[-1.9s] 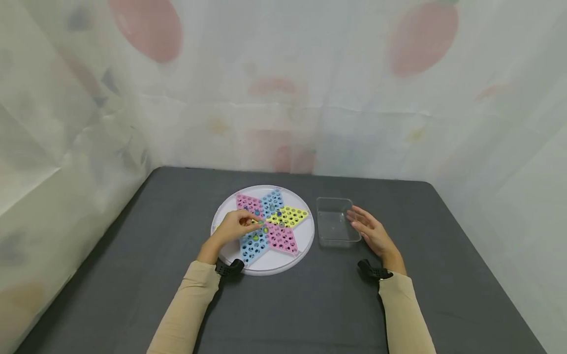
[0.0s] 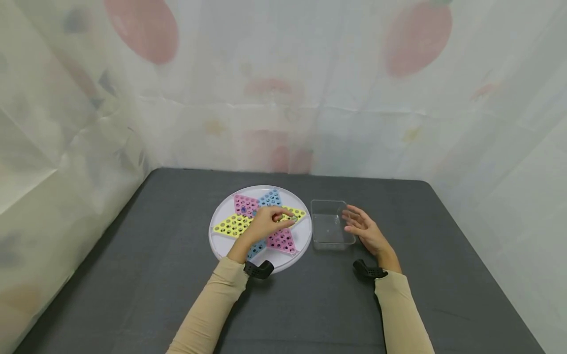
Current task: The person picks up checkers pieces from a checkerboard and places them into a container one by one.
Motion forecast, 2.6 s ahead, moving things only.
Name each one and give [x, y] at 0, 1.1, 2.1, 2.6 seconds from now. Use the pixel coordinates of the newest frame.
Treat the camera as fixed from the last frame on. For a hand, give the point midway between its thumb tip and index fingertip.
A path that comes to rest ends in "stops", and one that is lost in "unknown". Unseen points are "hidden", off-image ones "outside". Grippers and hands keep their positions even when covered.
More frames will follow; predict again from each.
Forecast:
green glass marble: [295, 218] [316, 227] hidden hidden
left hand: [288, 222] [310, 230] [310, 232] [306, 227]

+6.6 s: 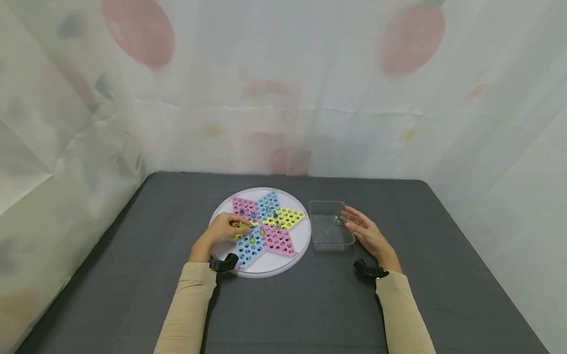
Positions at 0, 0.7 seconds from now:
left hand: [243, 230] [252, 222]

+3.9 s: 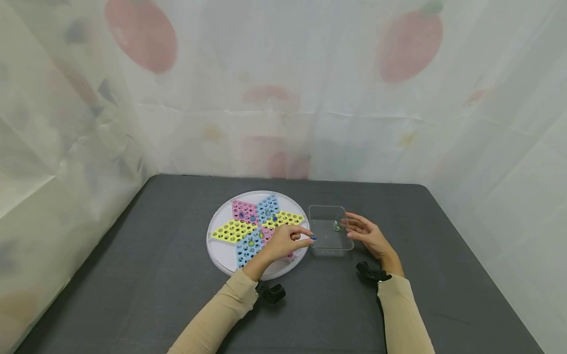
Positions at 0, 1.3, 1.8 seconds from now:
blue glass marble: [314, 237] [337, 229] [337, 229]

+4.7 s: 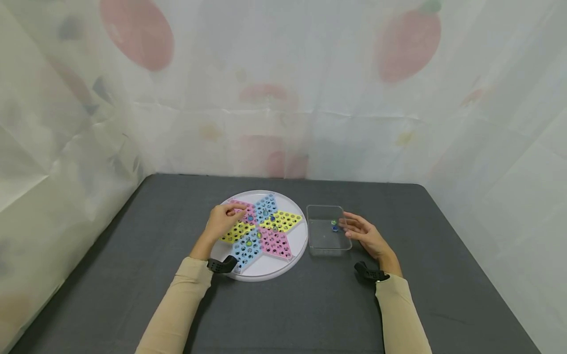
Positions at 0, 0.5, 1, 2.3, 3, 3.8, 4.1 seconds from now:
blue glass marble: [241, 214] [241, 214] [240, 213] [240, 214] [241, 214] [247, 213] [252, 212]

